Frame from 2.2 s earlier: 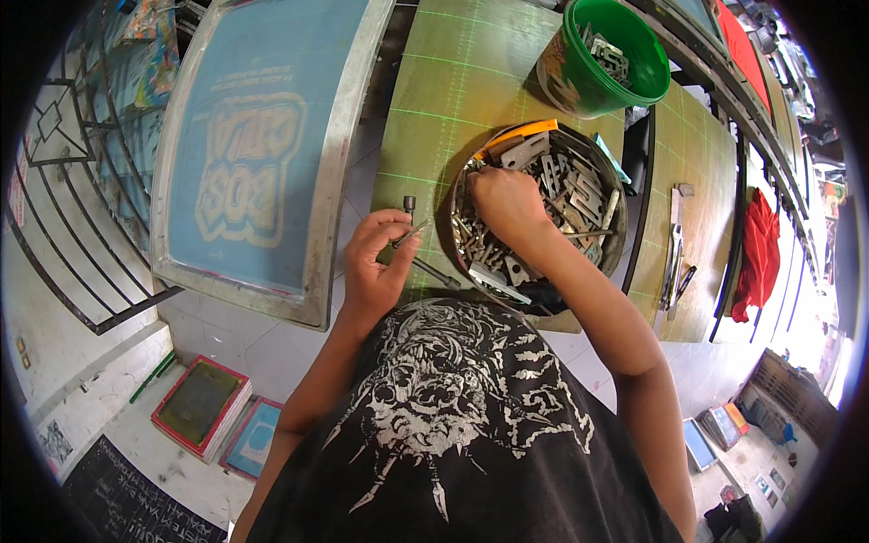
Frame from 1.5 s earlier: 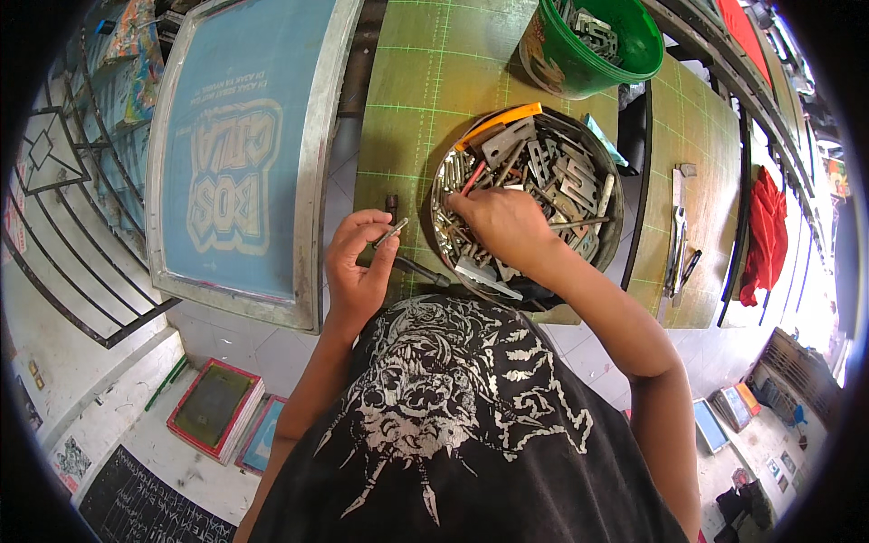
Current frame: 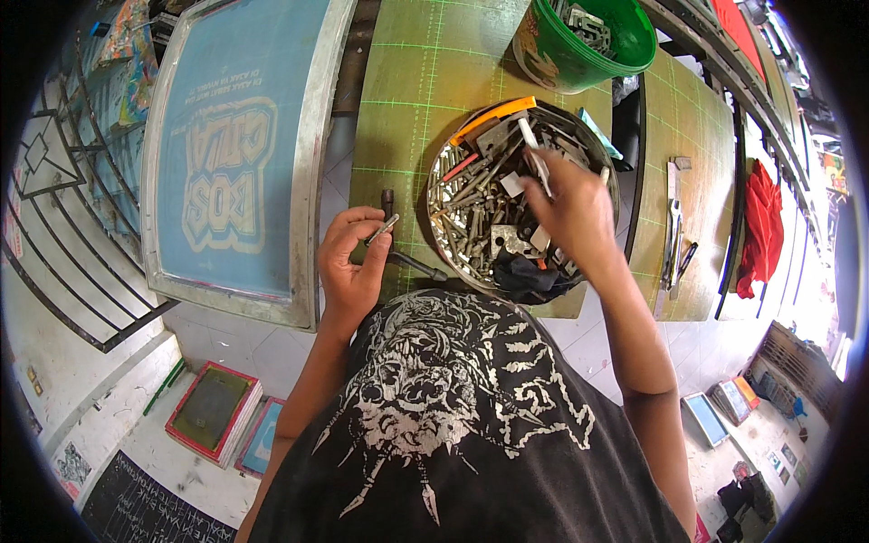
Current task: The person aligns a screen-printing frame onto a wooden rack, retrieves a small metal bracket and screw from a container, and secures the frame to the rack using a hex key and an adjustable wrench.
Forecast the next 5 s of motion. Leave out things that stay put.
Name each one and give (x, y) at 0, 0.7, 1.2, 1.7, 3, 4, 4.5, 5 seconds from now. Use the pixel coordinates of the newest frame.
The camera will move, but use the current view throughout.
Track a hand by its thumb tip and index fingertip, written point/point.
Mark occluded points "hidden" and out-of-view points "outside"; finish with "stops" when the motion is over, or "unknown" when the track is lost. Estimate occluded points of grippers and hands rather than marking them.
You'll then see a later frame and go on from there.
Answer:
silver bolt: hidden (381, 230) (381, 233) (394, 232) (475, 242) (482, 360) (485, 372) (480, 374)
long dark bolt: hidden hidden hidden (523, 198) (502, 224) (505, 357) (506, 369) (517, 367)
white stick-shaped tool: (534, 149) (600, 187) stops
right hand: (528, 186)/(532, 171) (495, 272)/(493, 270) (487, 259)/(475, 247) (533, 191)/(529, 187) (538, 212)/(522, 220) (505, 361)/(504, 358) (504, 370)/(500, 369) (506, 371)/(499, 378)

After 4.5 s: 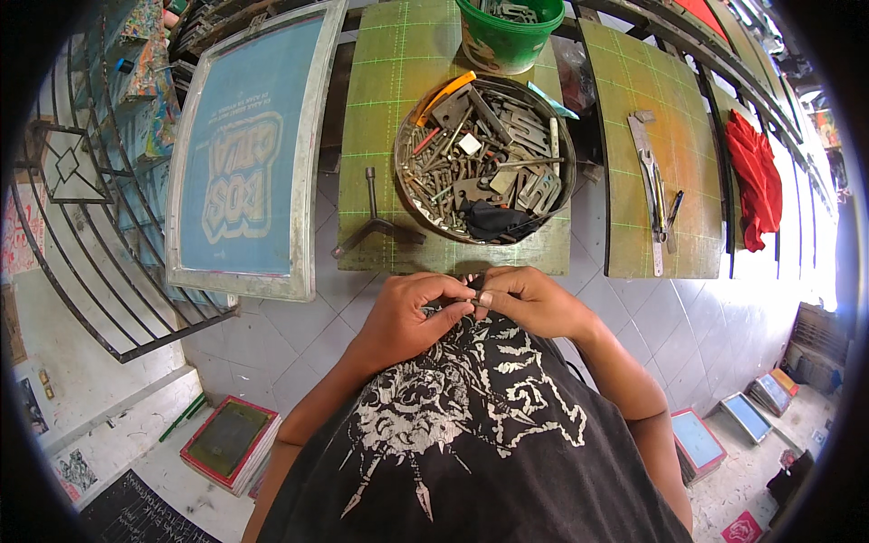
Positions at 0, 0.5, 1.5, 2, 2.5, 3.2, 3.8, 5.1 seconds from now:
long dark bolt: (481, 301) (494, 302) (496, 312) (485, 309) (480, 313) (486, 316) (487, 315) (491, 307)
right hand: (480, 304)/(479, 310) (483, 309)/(481, 323) (487, 318)/(485, 320) (487, 307)/(484, 321) (482, 318)/(477, 324) (488, 315)/(487, 329) (484, 322)/(482, 311) (480, 313)/(481, 314)

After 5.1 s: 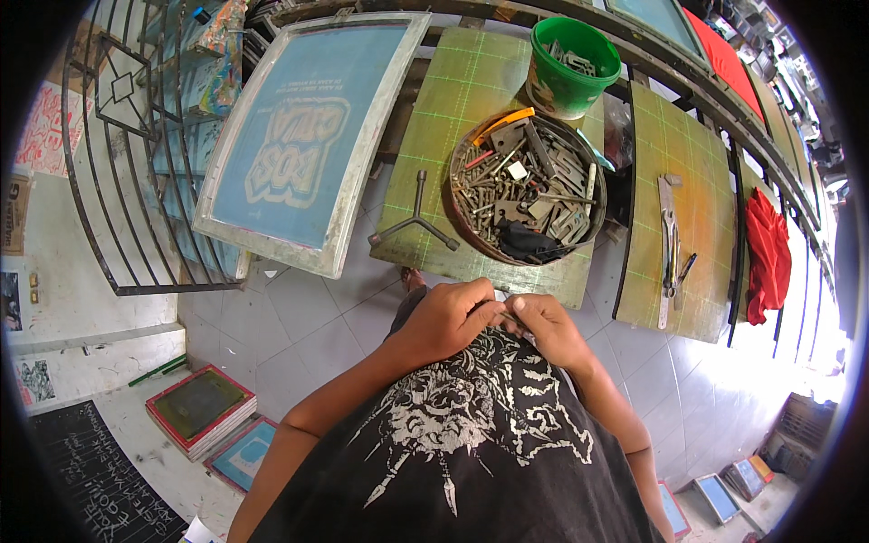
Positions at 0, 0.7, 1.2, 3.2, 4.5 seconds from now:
long dark bolt: (511, 315) (510, 310) (513, 312) (525, 253) (548, 286)
left hand: (498, 306)/(487, 309) (498, 302)/(483, 307) (503, 305)/(480, 315) (474, 282)/(461, 302) (408, 318)/(406, 319)
right hand: (498, 319)/(498, 322) (496, 317)/(494, 318) (498, 321)/(499, 327) (522, 261)/(528, 265) (532, 279)/(535, 277)

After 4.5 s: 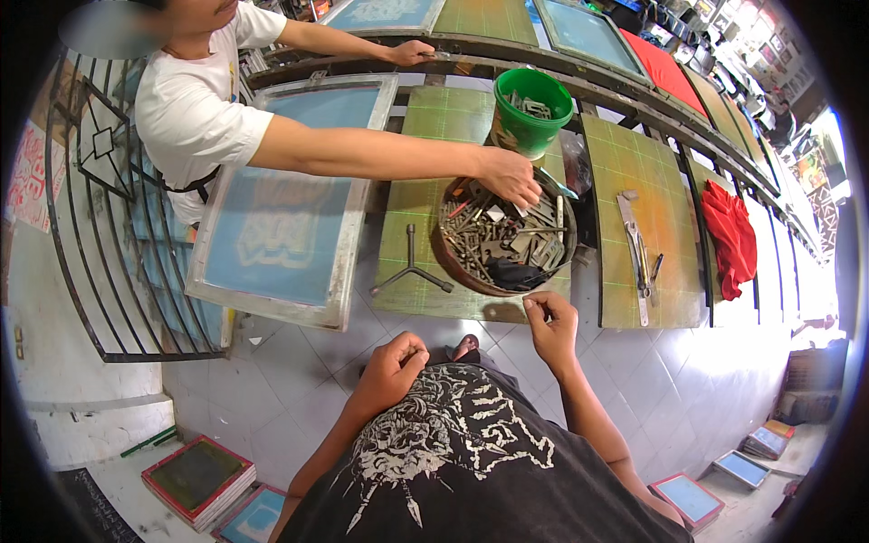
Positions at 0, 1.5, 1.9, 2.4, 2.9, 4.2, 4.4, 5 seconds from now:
aluminium screen-printing frame with blue mesh: (288, 194) (288, 194) (288, 194) (288, 194) (306, 189) (310, 196) stops
long dark bolt: (540, 307) (299, 319) (341, 303) (379, 300) hidden hidden hidden hidden
left hand: (422, 356)/(420, 357) (274, 315)/(274, 308) (252, 265)/(254, 262) (200, 258)/(205, 264) (212, 273)/(222, 282) (206, 271)/(219, 275) stops
right hand: (526, 303)/(527, 301) (307, 314)/(308, 313) (344, 302)/(347, 298) (379, 303)/(385, 299) (391, 306)/(392, 307) (384, 302)/(385, 305) stops

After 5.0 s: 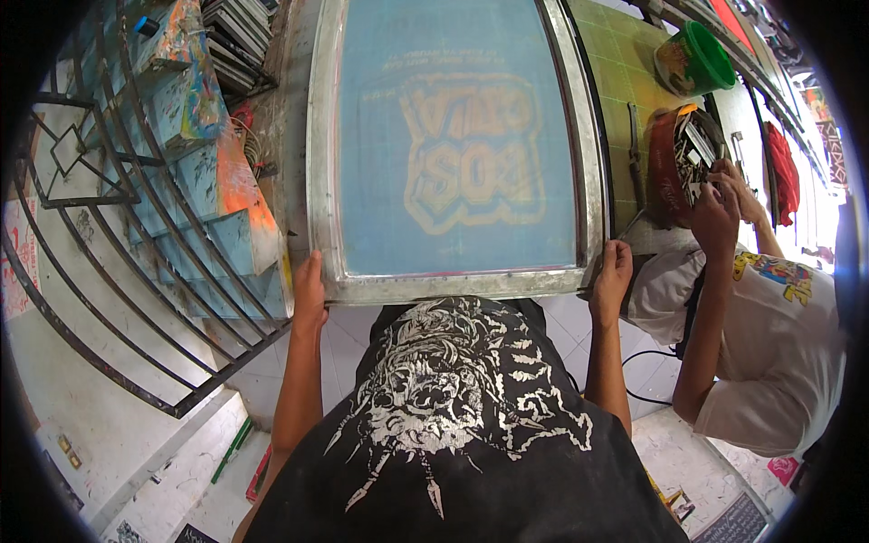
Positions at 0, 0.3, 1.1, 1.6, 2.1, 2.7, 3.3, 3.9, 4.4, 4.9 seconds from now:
long dark bolt: hidden hidden hidden hidden (575, 149) (497, 86) (497, 93) (498, 92) (495, 92) outside
left hand: (313, 250)/(331, 251) (314, 251)/(331, 252) (313, 250)/(333, 254) (315, 253)/(335, 256) (279, 116)/(291, 115) (424, 9)/outside outside outside outside outside
right hand: (611, 242)/(605, 245) (611, 241)/(605, 244) (614, 245)/(607, 245) (614, 249)/(607, 249) (575, 149)/(577, 149) (494, 89)/(497, 84) (499, 96)/(503, 92) (500, 95)/(503, 91) (499, 93)/(502, 90) outside

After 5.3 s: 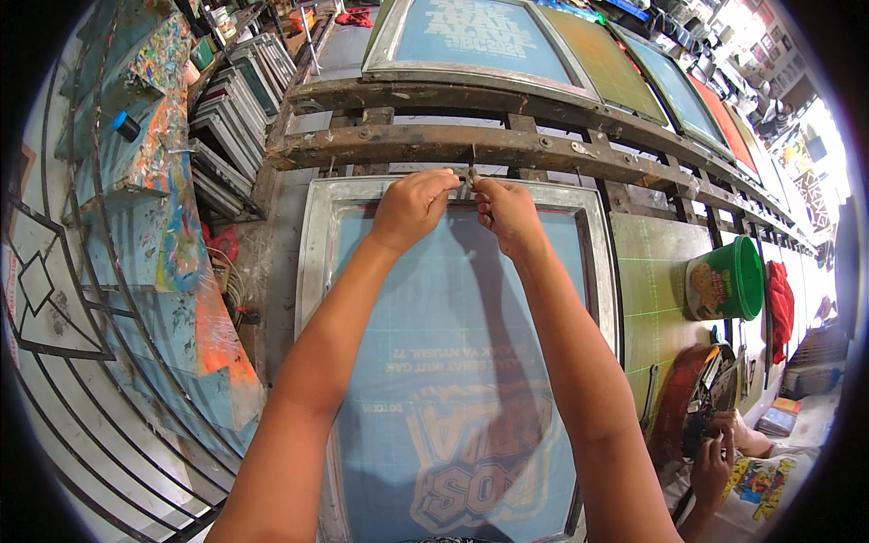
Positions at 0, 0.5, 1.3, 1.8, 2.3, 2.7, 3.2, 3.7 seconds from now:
long dark bolt: (471, 186) (474, 199) (480, 196) (475, 195) (476, 198) (496, 201) (481, 167) (466, 178)
left hand: (445, 193)/(455, 178) (454, 205)/(443, 161) (457, 203)/(442, 157) (461, 203)/(445, 153) stops
right hand: (473, 175)/(473, 196) (472, 191)/(474, 208) (480, 193)/(483, 220) (477, 195)/(487, 215) (476, 193)/(490, 214) (522, 191)/(505, 197) (488, 172)/(488, 165) (471, 180)/(473, 170)

